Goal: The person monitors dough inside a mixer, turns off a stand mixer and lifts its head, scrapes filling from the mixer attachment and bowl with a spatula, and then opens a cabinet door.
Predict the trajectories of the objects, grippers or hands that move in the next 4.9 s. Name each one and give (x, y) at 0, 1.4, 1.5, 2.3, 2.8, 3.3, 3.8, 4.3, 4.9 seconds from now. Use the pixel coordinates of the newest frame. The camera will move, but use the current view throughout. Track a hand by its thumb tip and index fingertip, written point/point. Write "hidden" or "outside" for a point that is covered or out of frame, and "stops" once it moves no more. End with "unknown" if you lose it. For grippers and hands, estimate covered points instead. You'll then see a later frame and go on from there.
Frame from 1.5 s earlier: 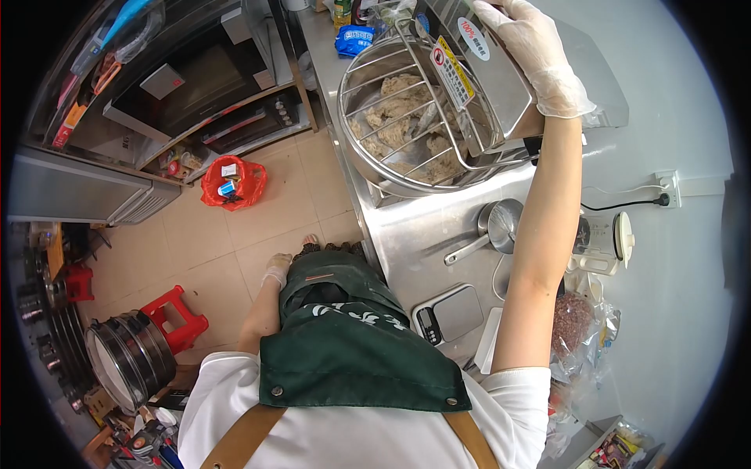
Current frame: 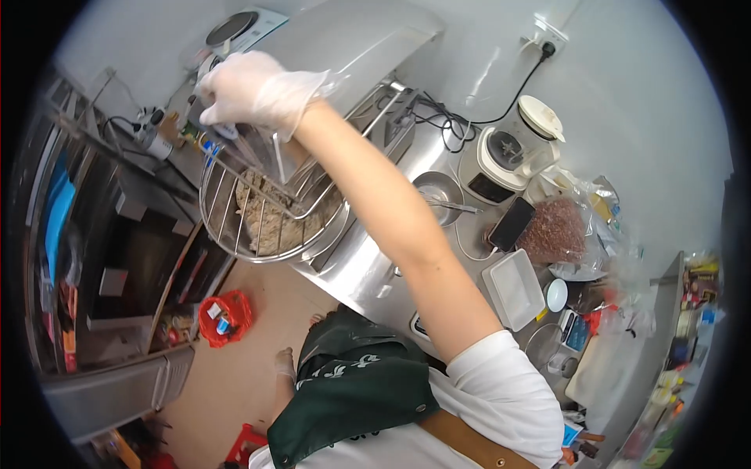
left hand: (289, 348)/(293, 353) (297, 380)/(301, 382) (301, 389)/(304, 390) (293, 423)/(302, 423) (297, 439)/(303, 437) (231, 449)/(237, 445) outside outside outside
right hand: (209, 117)/(219, 101) (198, 131)/(183, 115) (195, 136)/(179, 120) (167, 138)/(171, 128) (225, 269)/(228, 266) (162, 366)/(165, 362) (154, 415)/(155, 412) (139, 429)/(140, 427) (141, 463)/(141, 461)

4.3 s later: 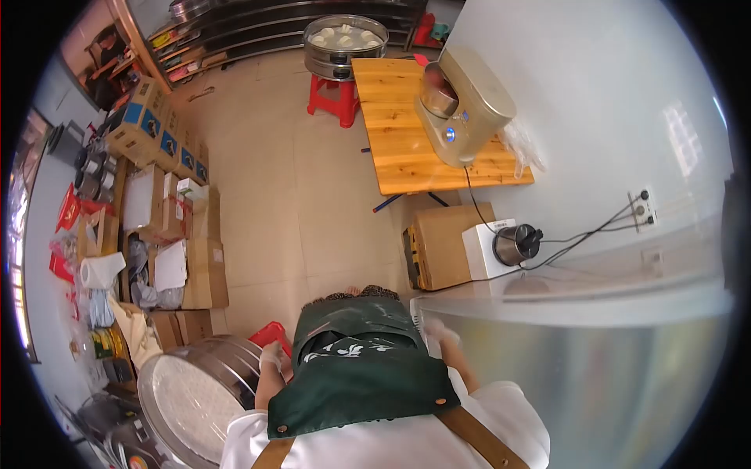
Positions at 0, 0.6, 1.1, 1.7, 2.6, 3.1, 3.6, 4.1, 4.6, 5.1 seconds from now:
left hand: (279, 335)/(283, 342) (241, 199)/(241, 206) (334, 81)/(333, 90) (466, 44)/(469, 43) (470, 56)/(475, 50) (470, 56)/(476, 50) (471, 54)/(475, 50) (471, 53)/(475, 50) (471, 53)/(475, 50) (470, 46)/(474, 50)
right hand: (423, 333)/(424, 334) (381, 183)/(382, 188) (424, 154)/(420, 160) (453, 144)/(445, 144) (398, 147)/(394, 152) (423, 138)/(419, 143) (452, 143)/(448, 146) (451, 147)/(447, 148) (450, 146)/(447, 149) (449, 120)/(473, 141)

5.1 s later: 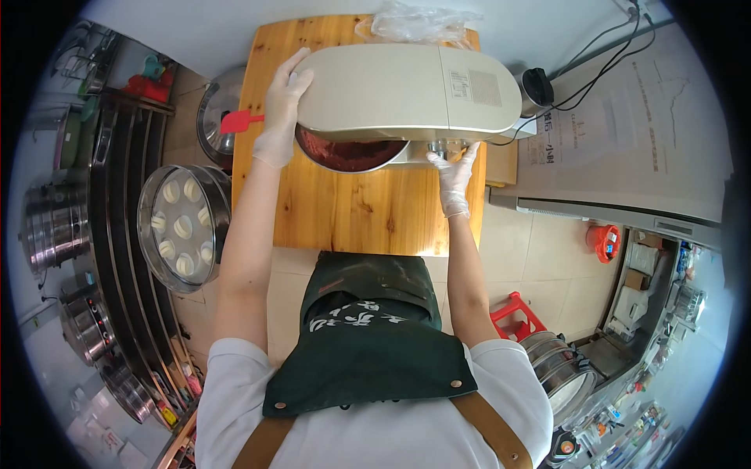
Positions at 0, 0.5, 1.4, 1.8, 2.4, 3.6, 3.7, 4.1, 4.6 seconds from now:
champagne stand mixer head: (406, 91) (406, 91) (406, 91) (440, 75) (455, 74) (444, 66) stops
red silicone spatula: (255, 118) (255, 118) (255, 118) (255, 118) (255, 118) (359, 100) (373, 101) (386, 112) (390, 129)
left hand: (313, 71)/(308, 55) (301, 69)/(311, 52) (310, 62)/(324, 46) (391, 12)/(394, 1) (367, 7)/(362, 1) (200, 192)/(210, 185) (207, 189)/(218, 182) (215, 191)/(224, 183) (229, 190)/(238, 184)
right hand: (429, 157)/(478, 139) (429, 151)/(469, 132) (430, 146)/(470, 134) (430, 146)/(474, 142) (410, 191)/(413, 184) (344, 146)/(354, 110) (353, 145)/(370, 112) (387, 170)/(392, 131) (407, 184)/(397, 139)

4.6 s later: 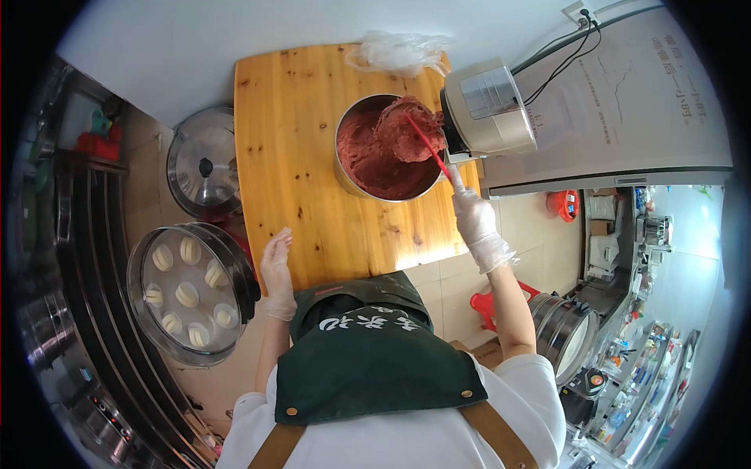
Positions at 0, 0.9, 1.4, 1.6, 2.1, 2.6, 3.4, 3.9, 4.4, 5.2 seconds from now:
red silicone spatula: (438, 158) (438, 159) (412, 183) (435, 170) (433, 161) (424, 148) (410, 174) (409, 170) (399, 151) (401, 178)
left hand: (281, 241)/(287, 232) (326, 195)/(334, 187) (306, 198)/(313, 190) (295, 204)/(301, 197) (288, 216)/(293, 209) (286, 218)/(292, 211) (279, 233)/(286, 226) (284, 238)/(289, 230) (278, 246)/(284, 237) (286, 235)/(292, 228)
right hand: (460, 201)/(452, 167) (464, 205)/(455, 170) (439, 217)/(428, 186) (466, 210)/(455, 176) (456, 205)/(450, 172) (446, 189)/(440, 157) (415, 198)/(414, 174) (430, 197)/(416, 175) (434, 185)/(417, 159) (421, 195)/(417, 178)

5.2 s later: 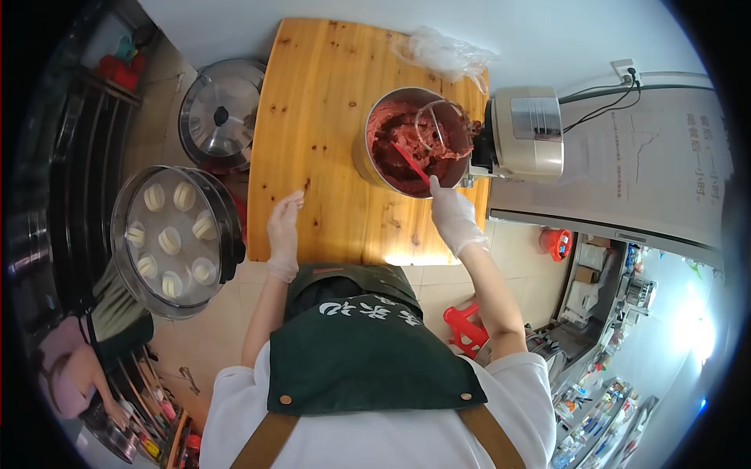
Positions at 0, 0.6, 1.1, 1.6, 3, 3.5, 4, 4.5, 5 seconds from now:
red silicone spatula: (422, 175) (404, 132) (418, 150) (410, 139) (477, 130) (463, 121) (466, 131) (442, 158) (439, 164)
left hand: (293, 202)/(300, 196) (306, 188)/(314, 181) (326, 175)/(335, 169) (334, 172)/(342, 165) (308, 179)/(317, 174) (306, 179)/(314, 174) (309, 181)/(317, 177) (307, 183)/(314, 179) (312, 185)/(320, 181)
right hand: (438, 197)/(437, 179) (419, 148)/(414, 140) (422, 164)/(422, 157) (415, 157)/(411, 151) (460, 154)/(475, 139) (457, 146)/(470, 130) (457, 155)/(471, 139) (436, 190)/(448, 164) (431, 197)/(445, 175)

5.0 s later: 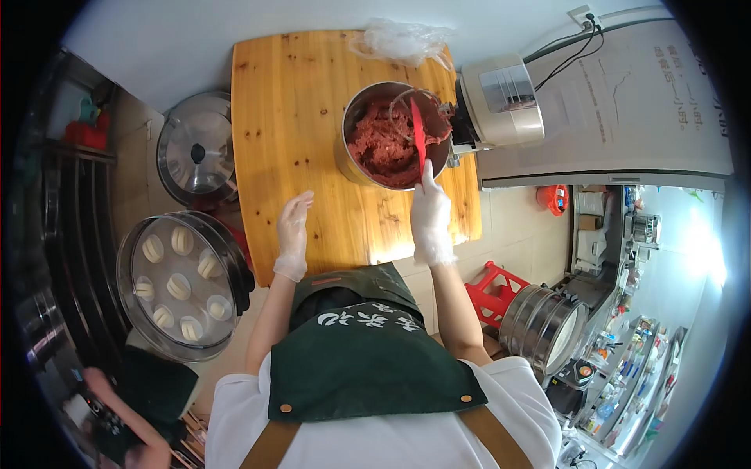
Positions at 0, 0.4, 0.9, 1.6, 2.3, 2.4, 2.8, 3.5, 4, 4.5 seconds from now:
red silicone spatula: (421, 152) (451, 191) (458, 164) (428, 184) (434, 162) (433, 166) (411, 168) (391, 152) (405, 154) (423, 149)
left hand: (303, 201)/(310, 196) (301, 204)/(309, 200) (295, 207)/(302, 202) (306, 206)/(313, 201) (306, 204)/(310, 197) (323, 184)/(322, 174) (353, 151)/(343, 131) (353, 152)/(347, 136) stops
right hand: (422, 186)/(430, 162) (449, 202)/(447, 184) (461, 201)/(466, 176) (442, 210)/(439, 186) (459, 169)/(454, 162) (457, 169)/(450, 163) (427, 168)/(424, 169) (404, 166)/(402, 167) (426, 166)/(418, 150) (438, 163)/(435, 157)

